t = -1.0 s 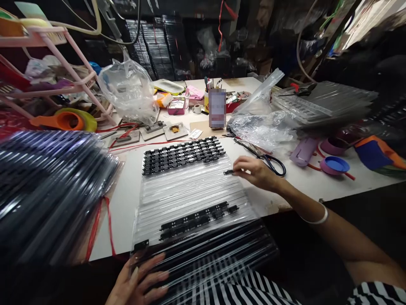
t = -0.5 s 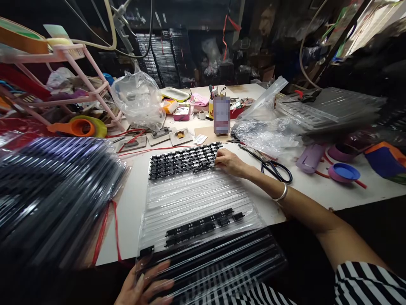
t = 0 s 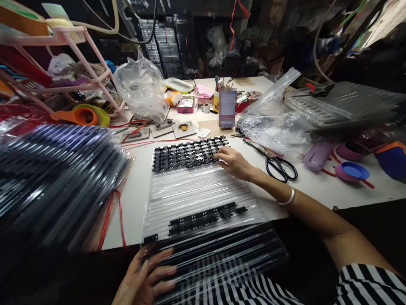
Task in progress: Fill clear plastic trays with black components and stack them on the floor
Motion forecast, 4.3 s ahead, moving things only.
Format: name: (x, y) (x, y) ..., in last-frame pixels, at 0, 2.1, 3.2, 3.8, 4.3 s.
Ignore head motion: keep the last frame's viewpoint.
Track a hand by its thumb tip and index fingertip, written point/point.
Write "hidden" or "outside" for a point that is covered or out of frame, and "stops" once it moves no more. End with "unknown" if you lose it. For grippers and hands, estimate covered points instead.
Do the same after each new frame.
clear ribbed plastic tray: (213, 241) (213, 240) (215, 238) (209, 238) (205, 238)
black component strip: (208, 162) (197, 163) stops
black component strip: (225, 207) (221, 158) stops
small black component: (241, 210) (241, 210) (210, 193) (170, 167) hidden
black component strip: (214, 218) (212, 219) (203, 221) (200, 222) hidden
right hand: (205, 163)/(201, 163) (220, 159)/(216, 159) (204, 193)/(205, 199) (161, 171)/(163, 172) (172, 224)/(174, 226)

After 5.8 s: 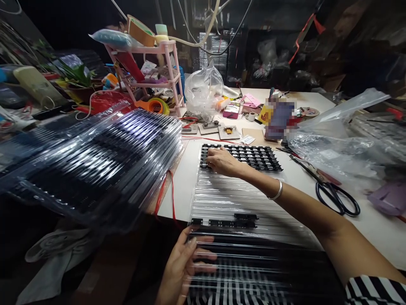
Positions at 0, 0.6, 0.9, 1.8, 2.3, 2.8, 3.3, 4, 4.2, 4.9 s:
clear ribbed plastic tray: (252, 241) (250, 244) (253, 244) (254, 246) (255, 249) (254, 247) stops
small black component: (197, 221) (197, 223) (197, 223) (205, 170) stops
black component strip: (218, 223) (210, 223) (211, 207) (214, 169) (214, 169) hidden hidden (214, 170) stops
right hand: (197, 164)/(198, 168) (195, 226)/(196, 226) (192, 225)/(193, 228) (194, 169)/(197, 172) (209, 169)/(204, 169) (194, 168)/(193, 171) (198, 170)/(189, 169) (208, 175)/(201, 173) (207, 173)/(199, 172) (239, 216)/(239, 224)

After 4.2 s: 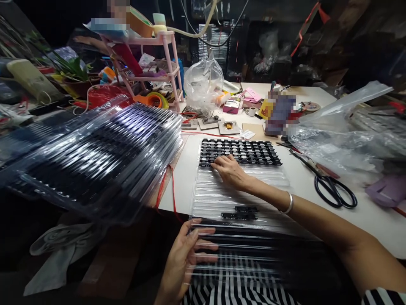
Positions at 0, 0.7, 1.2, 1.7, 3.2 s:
black component strip: (246, 209) (244, 210) (228, 163) stops
black component strip: (242, 216) (244, 218) (242, 219) (244, 218) (244, 165)
right hand: (207, 167)/(199, 166) (238, 208)/(238, 216) (214, 161)/(213, 166) (211, 161)/(212, 167) (227, 165)/(227, 167)

